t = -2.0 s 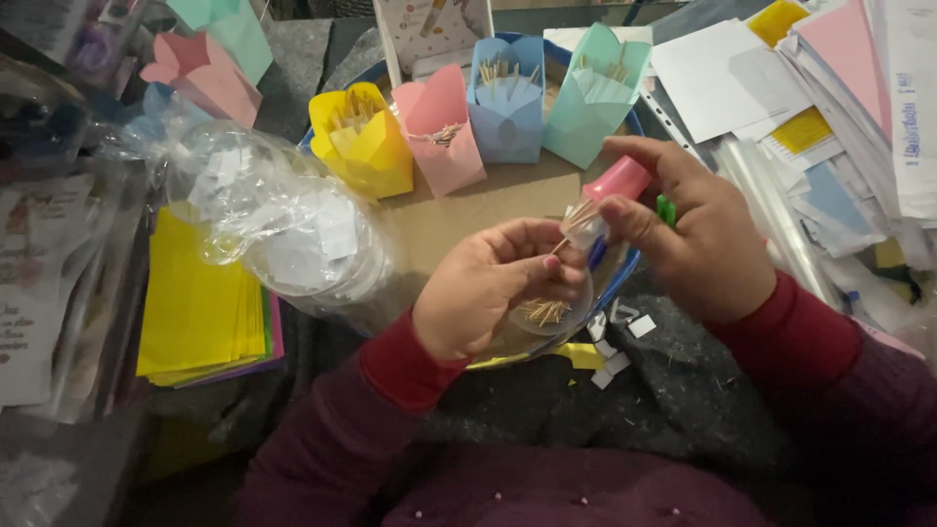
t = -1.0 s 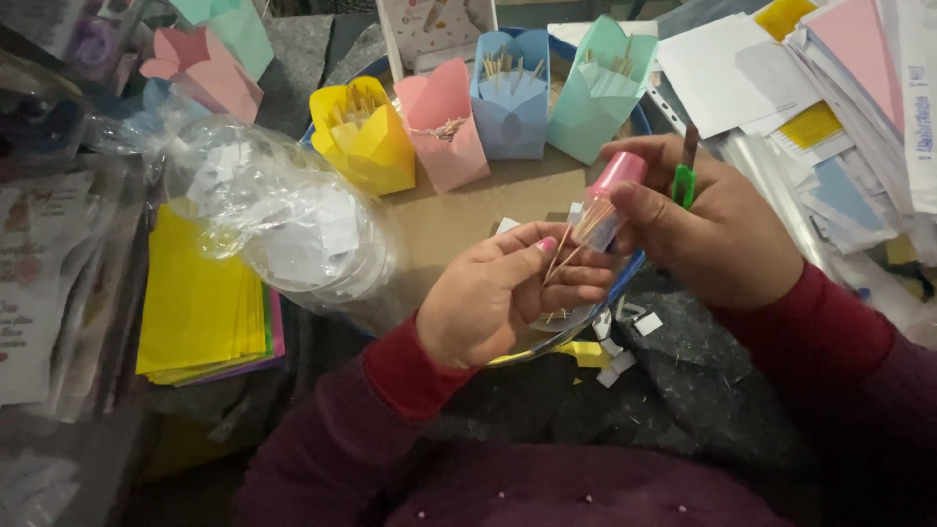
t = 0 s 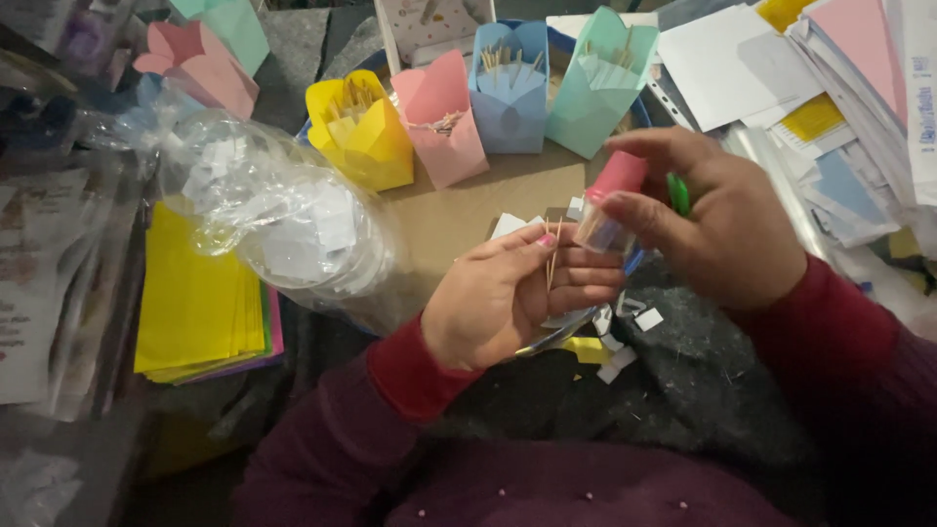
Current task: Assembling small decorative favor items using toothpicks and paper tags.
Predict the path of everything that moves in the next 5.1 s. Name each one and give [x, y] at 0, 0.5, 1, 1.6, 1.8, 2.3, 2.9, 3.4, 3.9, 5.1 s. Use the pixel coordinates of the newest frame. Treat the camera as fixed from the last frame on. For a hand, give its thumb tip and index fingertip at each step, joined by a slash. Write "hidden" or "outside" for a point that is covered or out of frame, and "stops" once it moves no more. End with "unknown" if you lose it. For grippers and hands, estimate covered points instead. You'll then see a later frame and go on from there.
pink and clear toothpick dispenser: [609, 202] [613, 202] [593, 230] [601, 209] [605, 203] [622, 184] [622, 185] [625, 183] stops
green utility knife: [678, 192] [689, 196] [654, 252] [671, 206] [673, 196] [702, 164] [703, 160] [705, 153] [731, 153] [714, 155]
bunch of wooden toothpicks: [552, 255] [554, 253] [555, 257] [559, 255] [565, 258] [577, 266] [578, 267] [579, 270] [561, 271] [564, 268]
left hand: [545, 236]/[580, 239] [546, 232]/[581, 236] [549, 235]/[590, 237] [553, 238]/[588, 244] [556, 247]/[585, 242] [575, 275]/[600, 265] [580, 267]/[606, 269] [576, 278]/[602, 275] [563, 257]/[592, 256] [565, 262]/[594, 271]
right hand: [614, 205]/[617, 148] [625, 210]/[617, 151] [598, 260]/[593, 169] [605, 222]/[601, 160] [609, 212]/[614, 154] [636, 178]/[624, 147] [634, 171]/[617, 155] [650, 157]/[626, 151] [652, 167]/[626, 145] [641, 168]/[621, 154]

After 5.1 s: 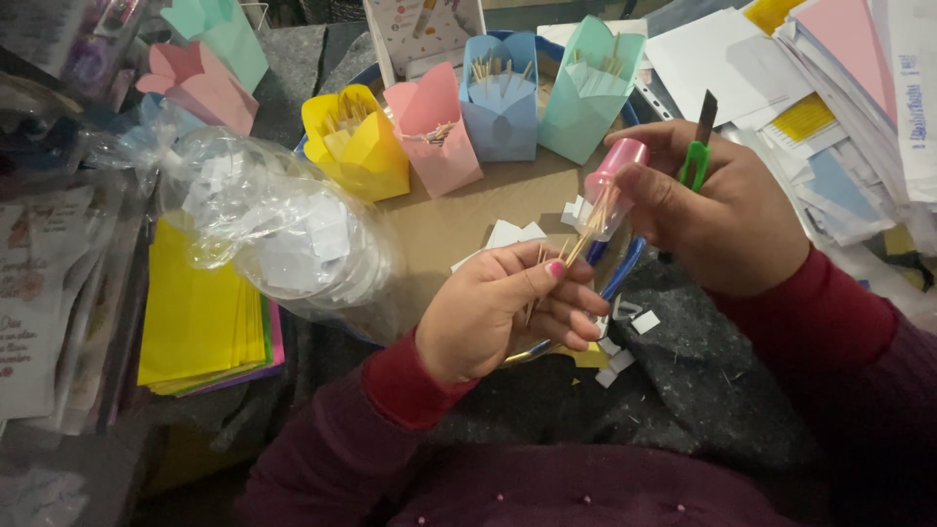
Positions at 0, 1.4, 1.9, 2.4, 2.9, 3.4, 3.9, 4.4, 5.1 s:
pink and clear toothpick dispenser: [612, 186] [630, 170] [606, 199] [599, 207] [642, 190] [681, 224] [682, 203] stops
green utility knife: [695, 158] [718, 130] [689, 192] [675, 213] [727, 152] [706, 234] [633, 247] [642, 239] [601, 295]
bunch of wooden toothpicks: [553, 274] [562, 277] [555, 268] [558, 267] [563, 276] [559, 265] [565, 270] [561, 287] [534, 258]
left hand: [554, 267]/[584, 276] [567, 277]/[596, 280] [548, 255]/[583, 255] [555, 257]/[583, 261] [566, 273]/[589, 275] [561, 263]/[577, 259] [570, 272]/[592, 263] [570, 284]/[588, 230] [529, 244]/[551, 223]
right hand: [624, 173]/[606, 159] [652, 139]/[622, 149] [617, 205]/[616, 154] [608, 220]/[608, 151] [653, 173]/[642, 162] [683, 251]/[698, 223] [578, 262]/[564, 216] [583, 273]/[555, 256] [553, 318]/[562, 205]

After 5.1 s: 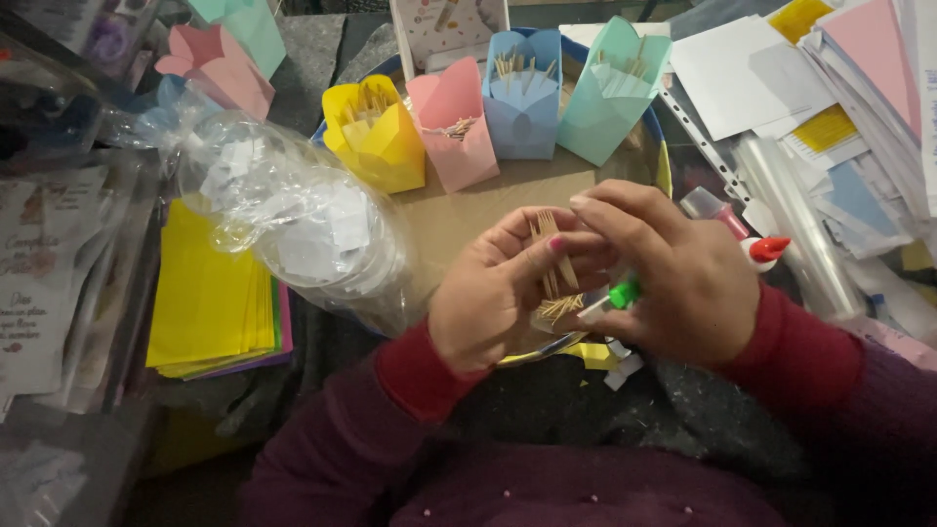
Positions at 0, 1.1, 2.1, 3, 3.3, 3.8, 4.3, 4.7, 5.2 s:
green utility knife: [621, 296] [679, 245] [710, 219] [689, 231] [696, 213] [679, 223] [674, 199] [720, 188] [643, 223]
bunch of wooden toothpicks: [555, 256] [578, 285] [599, 273] [602, 266] [608, 270] [598, 270] [577, 256] [563, 239] [565, 241]
left hand: [551, 241]/[573, 221] [593, 316]/[602, 296] [597, 294]/[616, 293] [594, 297]/[608, 304] [575, 272]/[616, 289] [601, 307]/[621, 298] [581, 286]/[600, 279] [566, 263]/[586, 256] [567, 267]/[585, 254]
right hand: [569, 317]/[586, 203] [592, 296]/[589, 292] [612, 257]/[609, 258] [594, 276]/[596, 276] [610, 259]/[608, 261] [607, 262]/[602, 252] [662, 238]/[660, 213] [719, 210]/[702, 200] [660, 245]/[633, 208]

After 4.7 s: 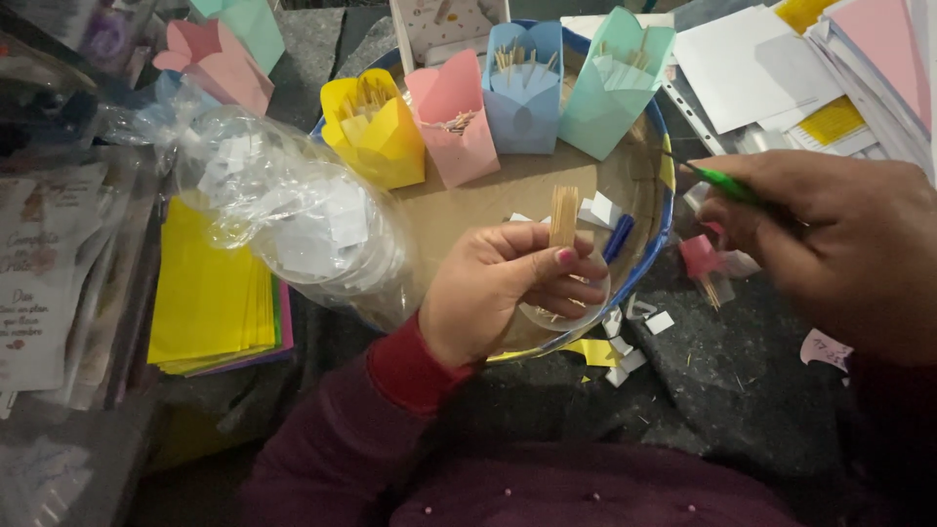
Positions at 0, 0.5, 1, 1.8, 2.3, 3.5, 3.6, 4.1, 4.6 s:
green utility knife: [722, 181] [644, 217] [654, 211] [610, 241] [611, 237] [594, 232] [594, 230] [593, 233] [590, 238]
right hand: [721, 204]/[703, 194] [661, 240]/[634, 202] [673, 238]/[645, 193] [647, 258]/[615, 215] [649, 255]/[612, 214] [638, 241]/[605, 199] stops

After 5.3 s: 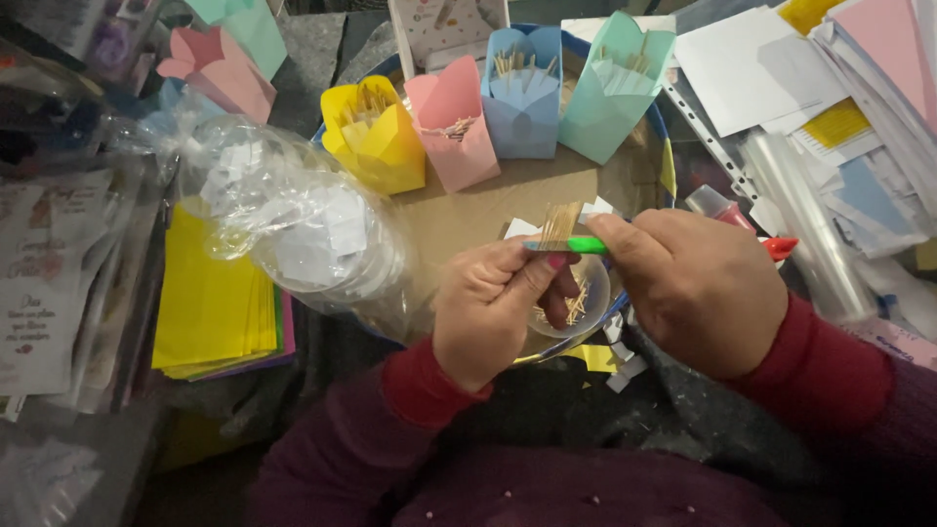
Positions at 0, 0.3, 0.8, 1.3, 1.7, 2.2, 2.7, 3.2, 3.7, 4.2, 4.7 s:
right hand: [626, 251]/[596, 212] [632, 248]/[601, 206] [625, 255]/[595, 213] [633, 256]/[603, 216] [629, 256]/[599, 216] [631, 256]/[601, 218] [629, 255]/[600, 220] [637, 253]/[613, 219] [646, 259]/[613, 218] [639, 262]/[609, 217] [635, 257]/[605, 216]

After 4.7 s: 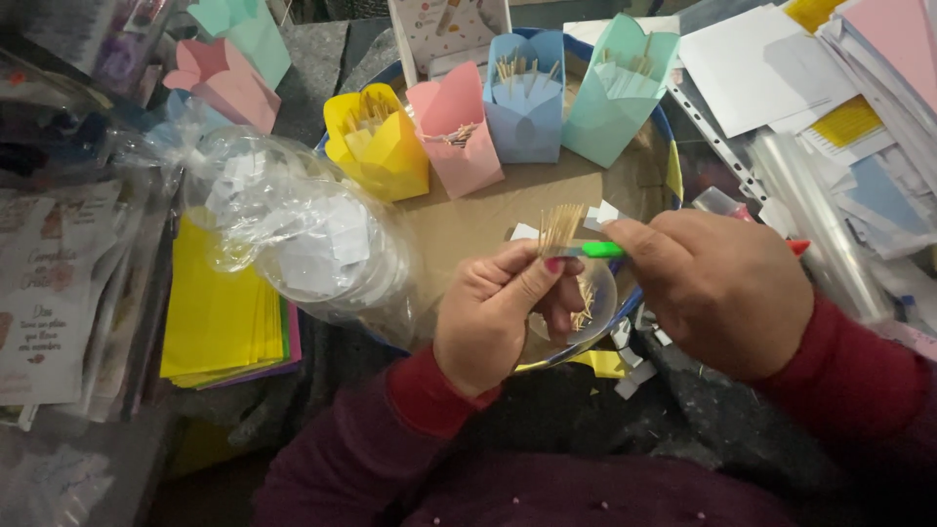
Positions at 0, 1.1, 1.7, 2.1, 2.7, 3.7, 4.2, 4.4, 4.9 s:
green utility knife: [599, 249] [621, 264] [711, 239] [696, 257] [703, 254] [688, 274] [678, 274] [686, 279] [694, 259]
bunch of wooden toothpicks: [555, 240] [569, 273] [587, 267] [607, 279] [614, 280] [611, 287] [601, 285] [605, 283] [611, 282]
left hand: [553, 264]/[580, 267] [562, 293]/[578, 309] [582, 285]/[603, 293] [602, 297]/[621, 316] [611, 316]/[628, 326] [608, 321]/[620, 324] [607, 309]/[608, 324] [604, 318]/[614, 314] [600, 315]/[617, 329]
right hand: [638, 258]/[607, 216] [625, 256]/[613, 239] [639, 265]/[616, 248] [606, 288]/[592, 290] [613, 277]/[608, 297] [604, 305]/[595, 309] [588, 310]/[588, 296] [594, 307]/[594, 304] [605, 295]/[611, 309]

